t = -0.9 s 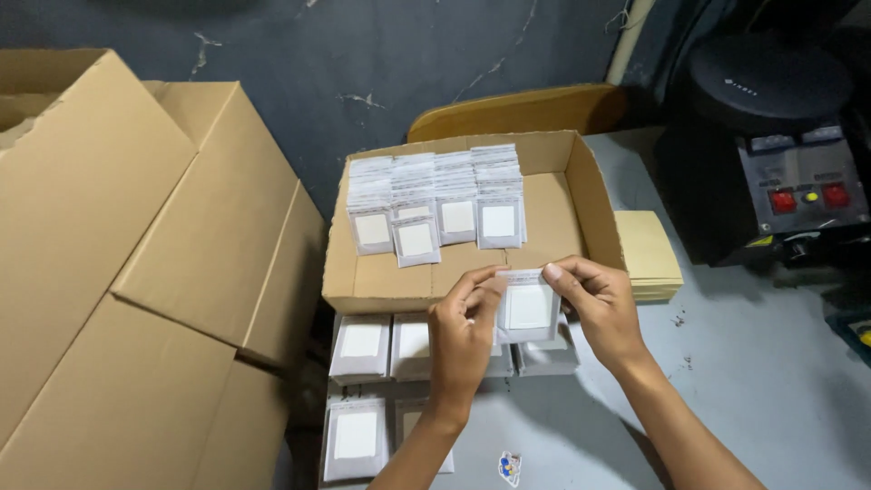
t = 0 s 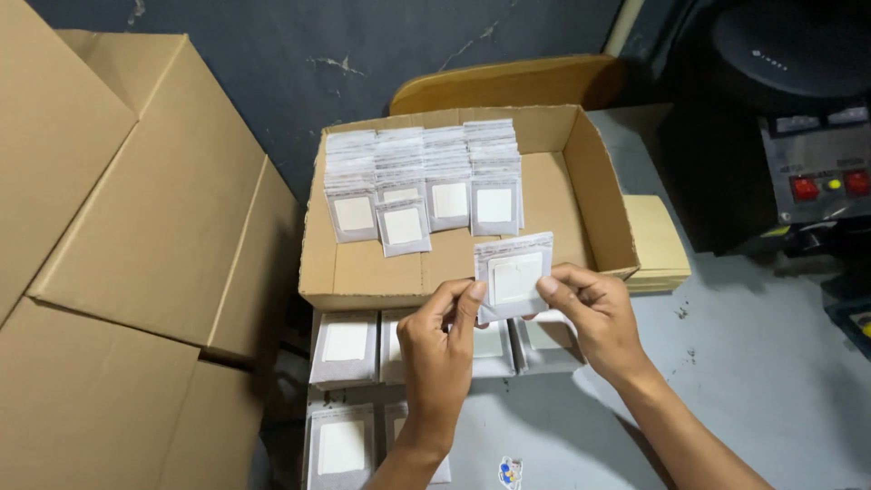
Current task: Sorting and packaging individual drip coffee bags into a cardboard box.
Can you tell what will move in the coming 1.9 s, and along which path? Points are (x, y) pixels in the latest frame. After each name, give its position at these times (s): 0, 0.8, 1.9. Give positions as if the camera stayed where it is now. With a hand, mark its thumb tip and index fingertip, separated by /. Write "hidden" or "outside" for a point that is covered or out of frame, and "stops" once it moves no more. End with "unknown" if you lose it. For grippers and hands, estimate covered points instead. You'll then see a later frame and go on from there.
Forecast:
small stack of white drip coffee bags: (514, 276) (511, 322) (500, 270)
left hand: (478, 288)/(486, 298) (507, 309)/(479, 253) (515, 315)/(450, 242)
right hand: (543, 281)/(529, 294) (553, 277)/(538, 248) (527, 291)/(529, 292)

